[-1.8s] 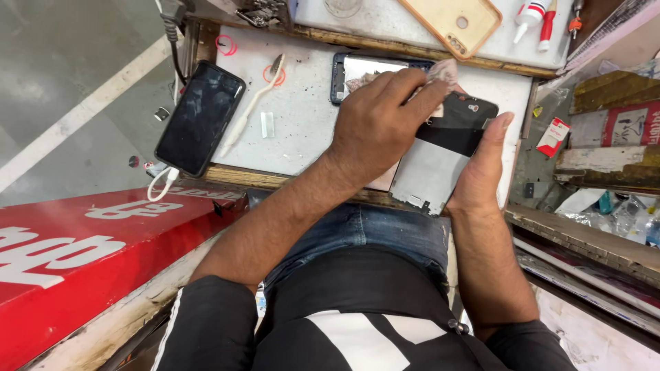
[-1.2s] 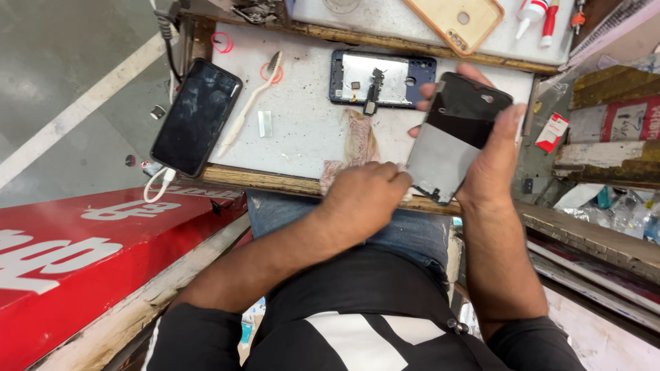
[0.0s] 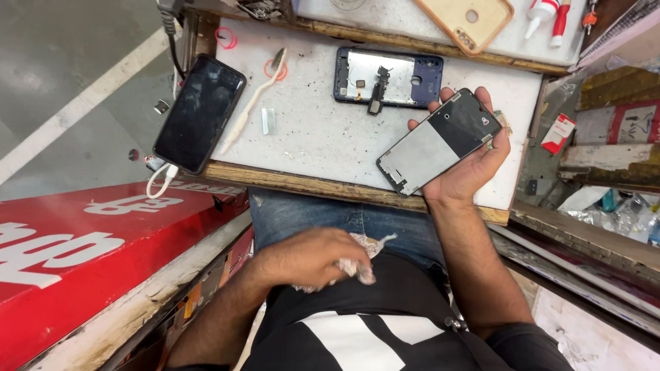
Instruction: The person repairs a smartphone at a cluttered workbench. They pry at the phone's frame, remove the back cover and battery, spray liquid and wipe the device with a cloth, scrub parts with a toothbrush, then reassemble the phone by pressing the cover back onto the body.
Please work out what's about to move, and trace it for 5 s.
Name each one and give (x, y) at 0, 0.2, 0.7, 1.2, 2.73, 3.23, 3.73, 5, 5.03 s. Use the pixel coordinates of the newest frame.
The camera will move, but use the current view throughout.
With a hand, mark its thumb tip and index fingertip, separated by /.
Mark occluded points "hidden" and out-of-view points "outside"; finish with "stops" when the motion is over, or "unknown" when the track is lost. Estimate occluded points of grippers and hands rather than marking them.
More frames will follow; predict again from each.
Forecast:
opened smartphone body with battery: (439, 141) (437, 143) (432, 145) (429, 136) (457, 112) (453, 109) (449, 113) (459, 113) (460, 112)
pink patterned cloth: (356, 258) (333, 191) (376, 240) hidden hidden hidden outside (417, 153) (416, 149)
white toothbrush: (253, 101) (253, 101) (253, 101) (253, 101) (274, 72) (252, 99) stops
left hand: (349, 267)/(370, 256) (340, 189)/(346, 170) (380, 227)/(402, 228) (399, 186)/(401, 147) (280, 93)/(263, 73) unknown
right hand: (508, 128)/(479, 88) (505, 128)/(478, 89) (497, 133)/(471, 96) (485, 126)/(461, 99) (475, 119)/(439, 96) (493, 112)/(442, 87) (489, 117)/(439, 90) (499, 128)/(441, 98) (501, 127)/(442, 97)

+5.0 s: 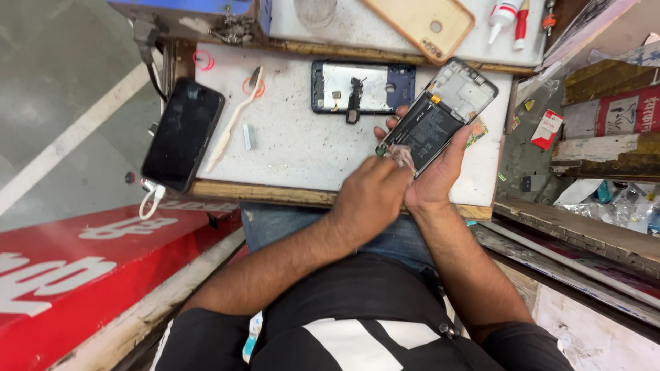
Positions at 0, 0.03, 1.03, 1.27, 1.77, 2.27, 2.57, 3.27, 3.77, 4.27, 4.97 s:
opened smartphone body with battery: (438, 116) (439, 116) (438, 117) (434, 117) (439, 115) (420, 128) (406, 151) (431, 143) (432, 137) (445, 136) (437, 141)
pink patterned cloth: (400, 159) (398, 154) (380, 136) (407, 159) (379, 128) (266, 91) stops
clear spray bottle: (315, 12) (315, 12) (315, 12) (315, 12) (315, 12) (315, 12) (315, 12) (327, 91) (347, 181) (357, 175) hidden
left hand: (401, 176)/(407, 163) (401, 173)/(404, 162) (391, 171)/(393, 161) (405, 194)/(405, 178) (375, 159)/(384, 145) (348, 166)/(349, 132) (378, 161)/(389, 133) (349, 114)/(290, 43) (367, 196)/(354, 135) (378, 174)/(380, 144) (389, 182)/(388, 148)
right hand: (478, 128)/(420, 103) (479, 128)/(420, 103) (479, 118)/(421, 105) (478, 121)/(421, 101) (477, 119)/(422, 107) (453, 126)/(409, 110) (423, 147)/(397, 133) (446, 140)/(409, 122) (444, 141)/(410, 118) (448, 143)/(416, 123) (444, 144)/(408, 126)

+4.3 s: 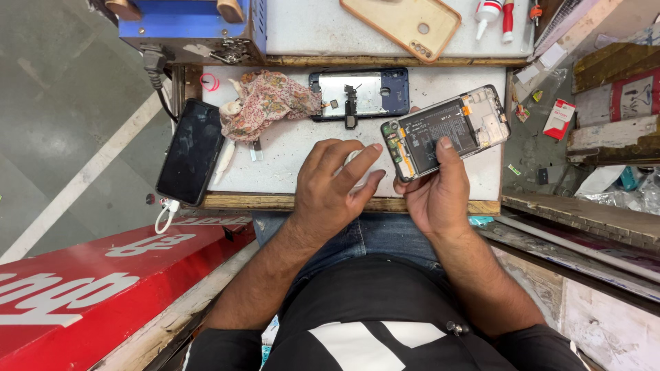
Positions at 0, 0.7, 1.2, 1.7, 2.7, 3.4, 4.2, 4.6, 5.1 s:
opened smartphone body with battery: (445, 132) (438, 138) (435, 137) (431, 138) (423, 151) (390, 162) (424, 171) stops
pink patterned cloth: (267, 104) (267, 104) (267, 104) (267, 104) (267, 104) (267, 104) (278, 137) (461, 16) (461, 16)
clear spray bottle: (358, 175) hidden hidden hidden (321, 23) (324, 6) (324, 6) (324, 6) hidden
white toothbrush: (225, 160) (225, 160) (225, 160) (225, 160) (225, 160) (225, 160) (225, 160) (225, 160) (250, 113)
left hand: (381, 175)/(378, 144) (393, 182)/(387, 148) (392, 182)/(386, 149) (388, 182)/(383, 150) (339, 20)/outside (365, 179)/(378, 160) (284, 149)/(267, 124) (388, 67)/(387, 5) (253, 124)/(245, 116)
right hand: (448, 139)/(416, 122) (444, 140)/(408, 125) (439, 142)/(407, 128) (435, 141)/(403, 125) (439, 151)/(405, 148) (410, 162)/(382, 186) (412, 163)/(417, 136) (425, 162)/(438, 135) (418, 170)/(428, 140)

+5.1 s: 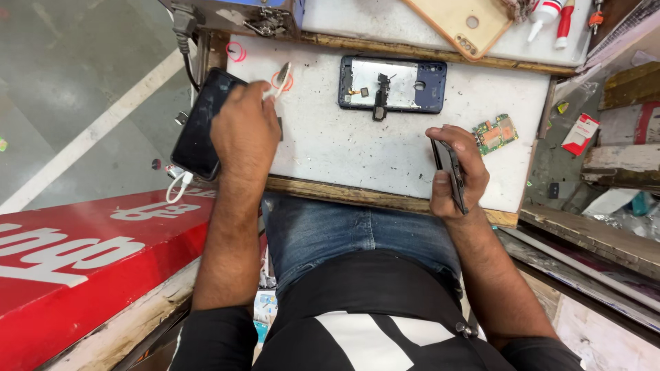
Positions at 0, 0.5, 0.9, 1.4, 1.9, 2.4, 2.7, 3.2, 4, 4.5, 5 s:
opened smartphone body with battery: (450, 173) (446, 169) (443, 168) (421, 155) (407, 138) (417, 146) (420, 148) (443, 153) (437, 162) (429, 164) (426, 166)
white toothbrush: (274, 91) (377, 160) (454, 170) (432, 156) (411, 135) (398, 146) (264, 110) (252, 52) (387, 182) (433, 161) (425, 160)
left hand: (273, 102)/(266, 92) (356, 170)/(364, 151) (426, 188)/(456, 158) (396, 176)/(432, 142) (378, 155)/(409, 120) (371, 163)/(404, 127) (280, 118)/(260, 94) (279, 54)/(260, 51) (376, 212)/(384, 171) (411, 194)/(424, 150) (401, 190)/(416, 152)
right hand: (439, 172)/(455, 142) (437, 171)/(451, 139) (438, 157)/(442, 130) (417, 144)/(418, 122) (404, 138)/(403, 109) (411, 143)/(410, 109) (414, 147)/(416, 118) (430, 151)/(438, 122) (427, 158)/(432, 130) (421, 153)/(424, 127) (414, 154)/(420, 128)

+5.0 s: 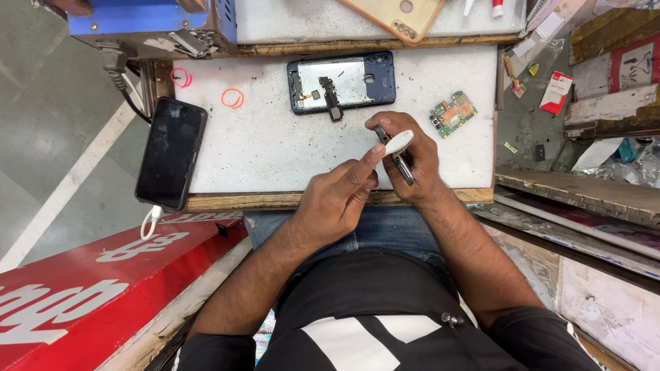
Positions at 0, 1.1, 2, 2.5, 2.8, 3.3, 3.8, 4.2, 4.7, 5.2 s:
opened smartphone body with battery: (395, 156) (391, 151) (391, 148) (393, 147) (393, 147) (393, 145) (391, 140) (389, 140) (391, 140) (392, 146)
white toothbrush: (384, 153) (369, 159) (384, 151) (381, 146) (380, 148) (371, 157) (369, 156) (366, 155) (378, 151) (358, 145)
left hand: (375, 184)/(380, 145) (346, 172)/(385, 157) (359, 183)/(377, 148) (361, 182)/(377, 146) (347, 181)/(375, 148) (341, 183)/(381, 151) (336, 186)/(380, 148) (332, 189)/(377, 149) (339, 189)/(381, 147) (347, 187)/(359, 137)

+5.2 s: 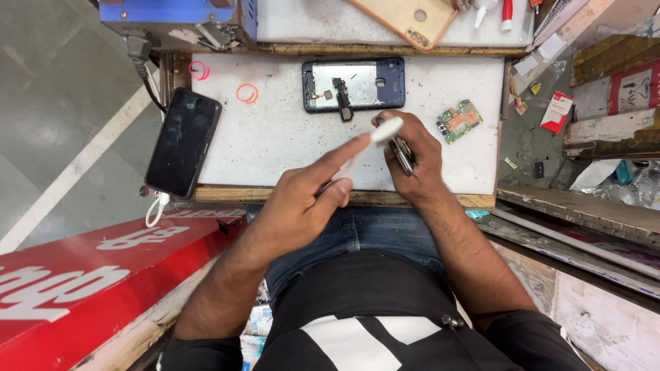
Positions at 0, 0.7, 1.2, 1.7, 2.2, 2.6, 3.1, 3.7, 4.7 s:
opened smartphone body with battery: (398, 149) (396, 152) (395, 151) (393, 145) (402, 156) (391, 168) (388, 167) (364, 156) (354, 151)
white toothbrush: (366, 144) (381, 152) (376, 161) (369, 150) (360, 153) (342, 163) (339, 171) (346, 161) (337, 150)
left hand: (353, 185)/(368, 136) (346, 184)/(378, 152) (342, 182)/(381, 154) (341, 179)/(382, 146) (349, 182)/(354, 136) (368, 187)/(369, 169) (368, 192)/(364, 166) (331, 200)/(345, 159) (319, 195)/(336, 154)
right hand: (391, 145)/(383, 120) (386, 144)/(383, 118) (384, 140)/(382, 119) (386, 143)/(383, 115) (389, 148)/(382, 123) (397, 186)/(377, 163) (387, 189)/(397, 178) (353, 154)/(367, 154) (343, 150)/(357, 150)

